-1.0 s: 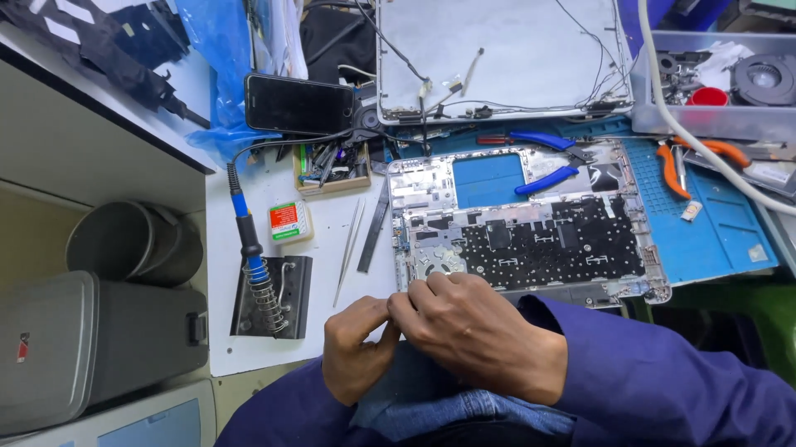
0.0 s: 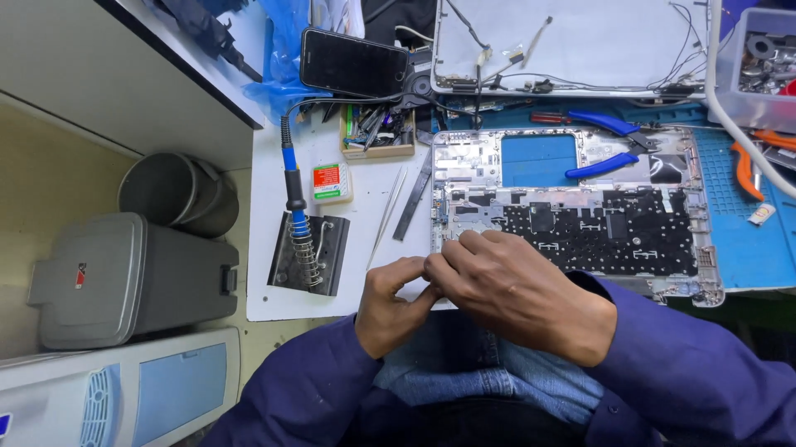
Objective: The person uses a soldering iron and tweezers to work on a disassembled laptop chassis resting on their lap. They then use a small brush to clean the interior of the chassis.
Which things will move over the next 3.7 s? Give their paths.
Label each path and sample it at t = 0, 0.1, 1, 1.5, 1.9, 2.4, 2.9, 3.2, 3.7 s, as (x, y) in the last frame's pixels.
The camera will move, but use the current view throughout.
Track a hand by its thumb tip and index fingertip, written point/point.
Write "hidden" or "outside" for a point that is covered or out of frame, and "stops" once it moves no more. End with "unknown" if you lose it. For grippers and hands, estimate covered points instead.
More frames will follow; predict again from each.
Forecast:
green precision screwdriver: hidden hidden hidden hidden hidden hidden (572, 271) (684, 303) (726, 302)
left hand: (442, 281)/(445, 280) (439, 285)/(449, 280) (444, 280)/(443, 267) (449, 288)/(445, 270) (441, 289)/(435, 284) (438, 285)/(436, 251) (437, 288)/(446, 263) (432, 269)/(449, 252) (407, 255)/(427, 232)
right hand: (452, 269)/(454, 276) (454, 270)/(451, 278) (459, 279)/(440, 275) (467, 283)/(447, 285) (467, 283)/(450, 290) (471, 261)/(450, 265) (593, 298)/(589, 275) (704, 318)/(708, 309) (720, 315)/(729, 308)

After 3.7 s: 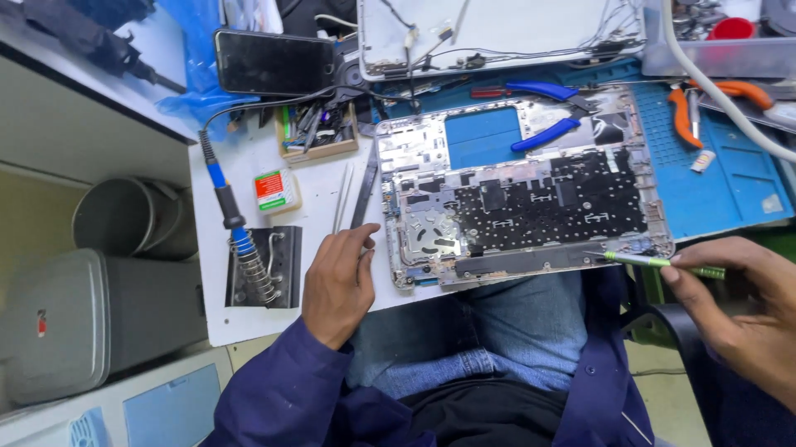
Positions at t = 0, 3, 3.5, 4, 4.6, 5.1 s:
green precision screwdriver: (655, 262) (619, 183) stops
left hand: (363, 252)/(379, 227) (580, 418)/(613, 388) (572, 427)/(609, 379) (577, 420)/(614, 374) (580, 424)/(623, 374) (589, 415)/(625, 377)

